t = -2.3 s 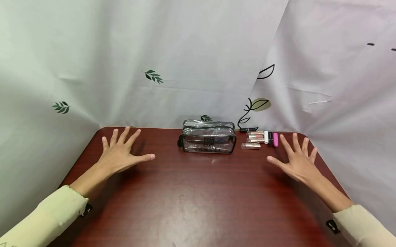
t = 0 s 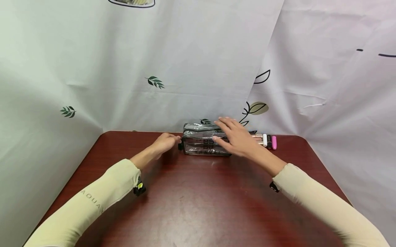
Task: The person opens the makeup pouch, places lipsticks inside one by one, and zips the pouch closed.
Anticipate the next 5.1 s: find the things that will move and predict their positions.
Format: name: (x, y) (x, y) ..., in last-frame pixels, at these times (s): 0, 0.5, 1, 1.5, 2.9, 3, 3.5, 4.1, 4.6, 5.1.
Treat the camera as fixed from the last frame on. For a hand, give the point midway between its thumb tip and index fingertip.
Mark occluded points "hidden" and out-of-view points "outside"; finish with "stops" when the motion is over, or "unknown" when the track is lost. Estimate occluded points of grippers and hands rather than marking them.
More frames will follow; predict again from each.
left hand: (176, 140) (178, 141) (177, 142) (175, 137) (188, 132) (190, 132) (198, 134) (198, 134) (205, 134) (204, 133)
right hand: (212, 129) (198, 127) (197, 129) (196, 129) (195, 129) (195, 130) (197, 130) (208, 131) stops

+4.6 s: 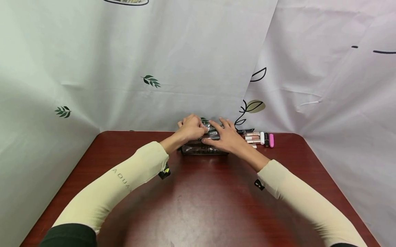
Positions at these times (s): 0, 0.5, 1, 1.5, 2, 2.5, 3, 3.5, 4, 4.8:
left hand: (202, 133) (201, 132) (191, 128) (194, 129) (197, 130) (197, 131) unknown
right hand: (204, 130) (204, 131) (204, 131) (203, 131) (204, 129) (202, 138) (201, 137) (204, 133) (212, 129) (227, 128)

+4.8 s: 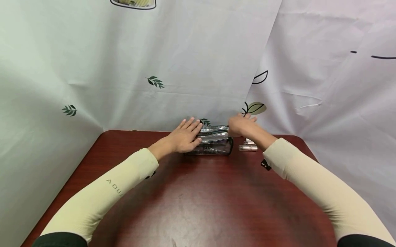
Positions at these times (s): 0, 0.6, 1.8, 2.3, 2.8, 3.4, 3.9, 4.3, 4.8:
right hand: (229, 129) (233, 128) (233, 142) (237, 142) (239, 140) (269, 145) (275, 148) (277, 146) (279, 143)

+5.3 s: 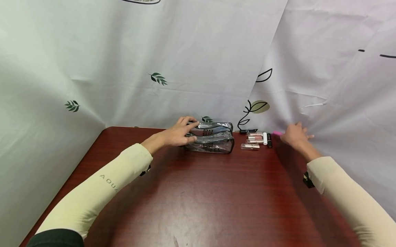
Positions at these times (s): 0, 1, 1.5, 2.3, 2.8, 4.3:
pink lipstick: (280, 134) (259, 124) (245, 121) (231, 125) (227, 128) (219, 142)
right hand: (285, 139) (263, 127) (250, 122) (237, 125) (232, 129) (234, 130)

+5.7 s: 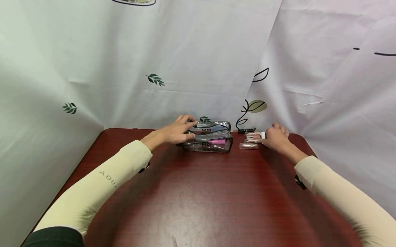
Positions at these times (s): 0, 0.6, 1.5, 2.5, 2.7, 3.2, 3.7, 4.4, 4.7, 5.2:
black lipstick: hidden hidden (269, 138) (270, 129) (266, 128) (255, 124) (238, 119) (223, 128) (221, 128) (218, 128)
right hand: (267, 142) (269, 143) (273, 145) (276, 136) (271, 134) (263, 132) (248, 126) (231, 132) (230, 132) (227, 131)

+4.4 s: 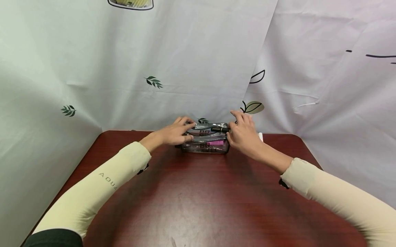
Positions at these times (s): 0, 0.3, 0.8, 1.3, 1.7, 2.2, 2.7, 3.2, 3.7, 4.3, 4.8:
black lipstick: (220, 129) (219, 129) (216, 129) (206, 144) stops
right hand: (229, 133) (228, 133) (224, 132) (224, 130) (226, 130) (237, 126) (252, 127) (261, 134) (260, 140) (265, 142) (269, 141)

